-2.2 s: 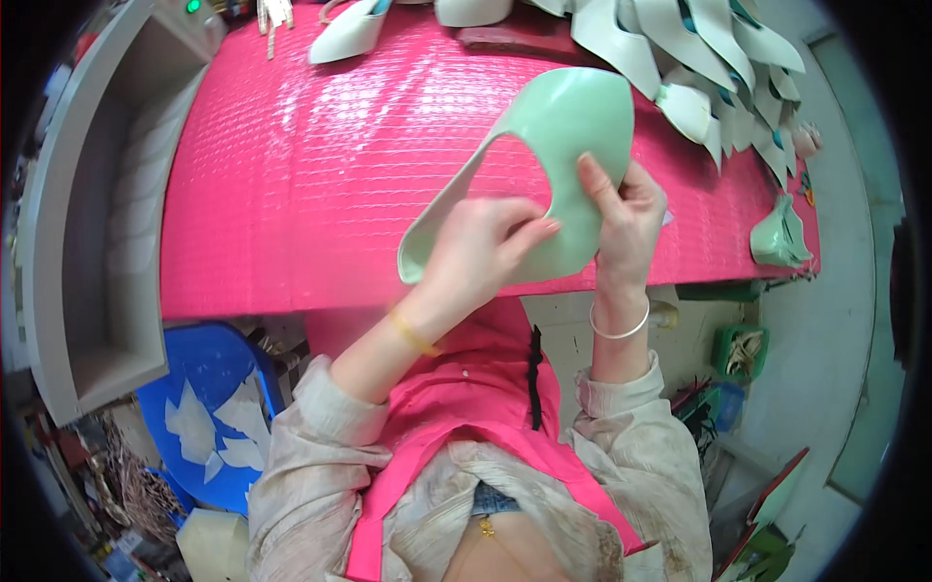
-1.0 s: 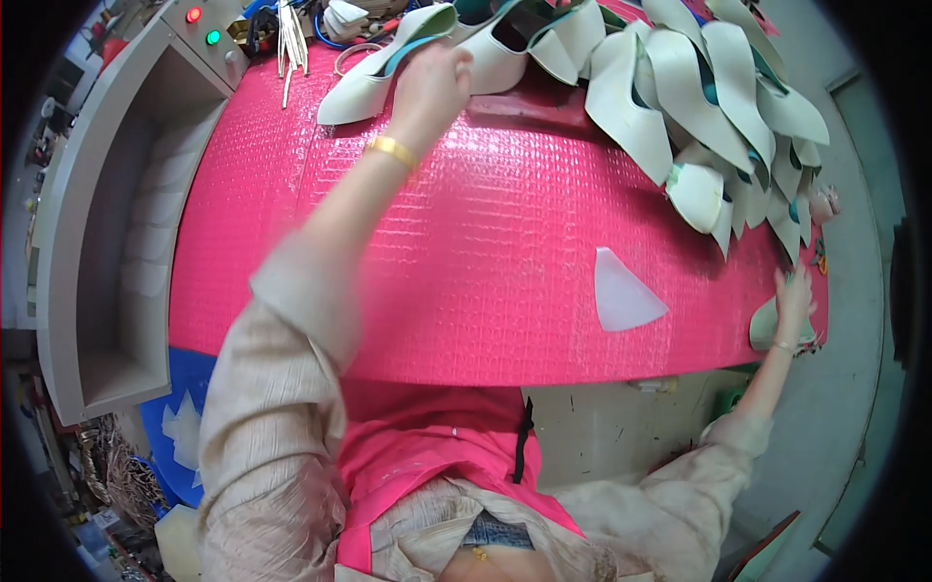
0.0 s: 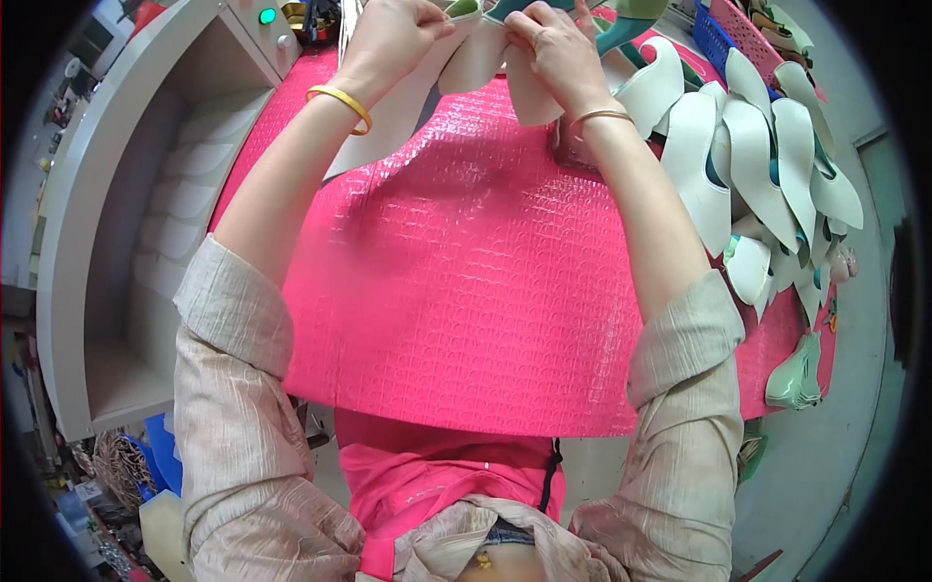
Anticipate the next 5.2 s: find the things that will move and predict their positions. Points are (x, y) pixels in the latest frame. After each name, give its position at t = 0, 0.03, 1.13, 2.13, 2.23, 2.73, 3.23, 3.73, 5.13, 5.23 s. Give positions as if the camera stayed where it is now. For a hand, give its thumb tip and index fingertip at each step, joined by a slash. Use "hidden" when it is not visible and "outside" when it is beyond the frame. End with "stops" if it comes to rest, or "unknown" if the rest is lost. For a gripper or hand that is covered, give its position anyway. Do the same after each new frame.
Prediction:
white shoe upper with teal lining: (390, 113) (388, 114) (249, 175) (446, 391) (488, 394) (495, 378) (475, 405) (476, 389) (477, 400) (471, 402)
translucent triangular toe piece: (683, 370) (683, 370) (683, 370) (683, 370) (683, 370) (665, 390) (472, 373) (523, 343) (457, 369) (453, 372)
white shoe upper with dark lining: (473, 61) (472, 60) (488, 97) stops
white shoe upper with teal lining: (533, 92) (533, 93) (556, 130) stops
left hand: (452, 25)/(445, 21) (444, 24)/(436, 21) (188, 171)/(201, 167) (429, 479)/(392, 345) (460, 440)/(466, 369) (464, 412)/(475, 341) (433, 422)/(419, 358) (436, 417)/(411, 394) (417, 382)/(399, 369) (419, 382)/(407, 348)
right hand: (526, 36)/(521, 31) (525, 34)/(519, 30) (443, 71)/(450, 23) (465, 430)/(455, 407) (518, 417)/(514, 393) (688, 359)/(702, 331) (508, 366)/(518, 343) (548, 349)/(545, 336) (486, 383)/(486, 358) (483, 378)/(491, 360)

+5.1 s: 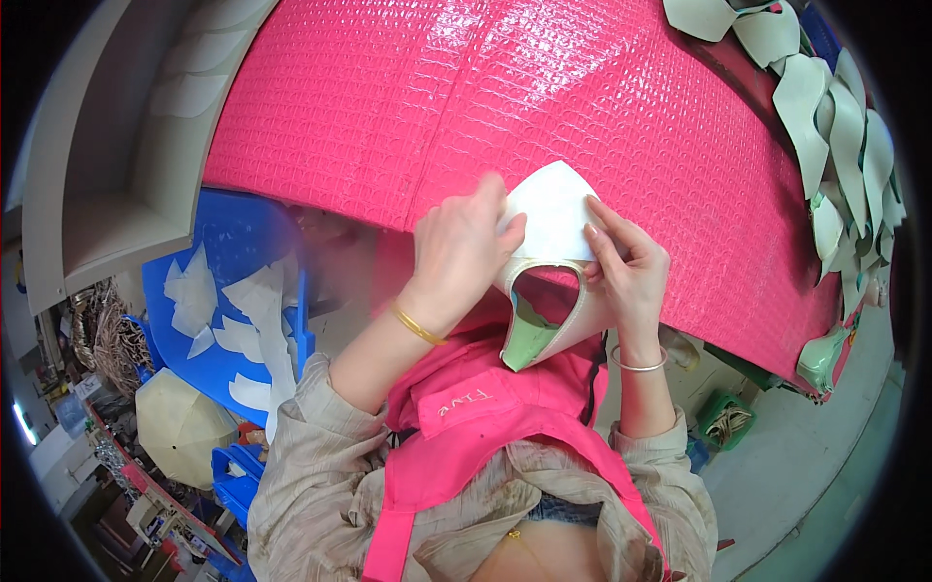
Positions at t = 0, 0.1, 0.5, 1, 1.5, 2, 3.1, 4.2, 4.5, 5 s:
white shoe upper with teal lining: (561, 259) (556, 259) (567, 257) (550, 242) (542, 80) (542, 80) (589, 110) (644, 15) (612, 138) (602, 98)
translucent triangular toe piece: (553, 214) (551, 215) (573, 220) (538, 224) (534, 63) (534, 63) (544, 53) hidden hidden hidden
curved white reinforcement strip: hidden hidden hidden hidden (174, 97) (200, 92) (778, 261) (865, 177) (848, 146) (806, 98)
left hand: (510, 216)/(490, 198) (518, 215)/(514, 168) (544, 233)/(584, 189) (438, 198)/(438, 144) (222, 97)/(224, 82) (200, 100)/(200, 76) (486, 280)/(503, 241) (791, 132)/(762, 150) unknown
right hand: (589, 234)/(591, 207) (588, 227)/(597, 210) (579, 288)/(597, 252) (596, 265)/(611, 252) (649, 94)/(648, 62) (626, 113)/(618, 91) (788, 255)/(780, 203) (788, 197)/(854, 143) (755, 200)/(840, 156) (650, 112)/(671, 91)

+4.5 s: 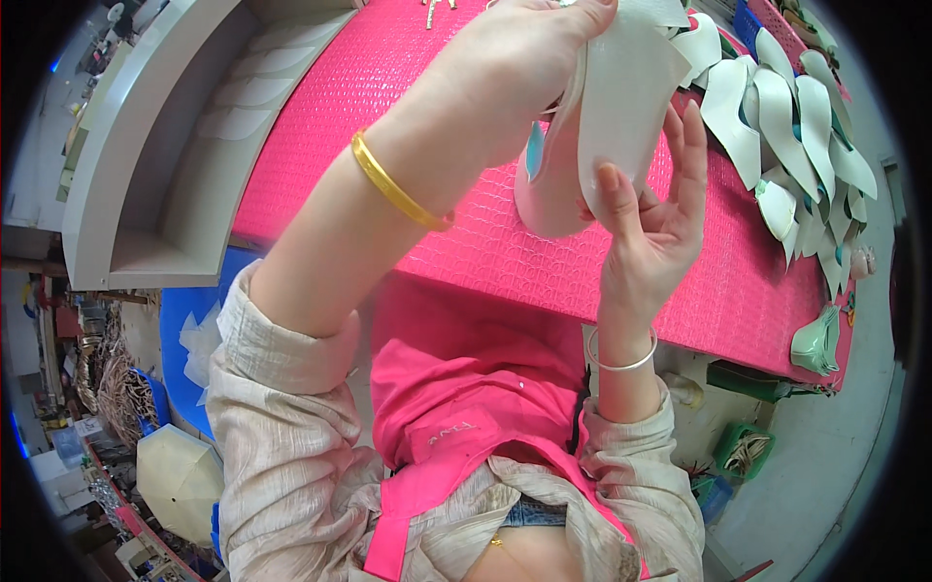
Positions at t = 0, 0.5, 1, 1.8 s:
white shoe upper with teal lining: (553, 182) (541, 150) (580, 140) (579, 163)
translucent triangular toe piece: hidden hidden (537, 86) (544, 113)
curved white reinforcement strip: (629, 87) (627, 82) (607, 234) (580, 228)
left hand: outside/(629, 57) outside/(647, 34) (561, 239)/(572, 217) (576, 245)/(577, 215)
right hand: (607, 167)/(689, 110) (558, 147)/(574, 128) (639, 231)/(652, 216) (637, 164)/(650, 163)

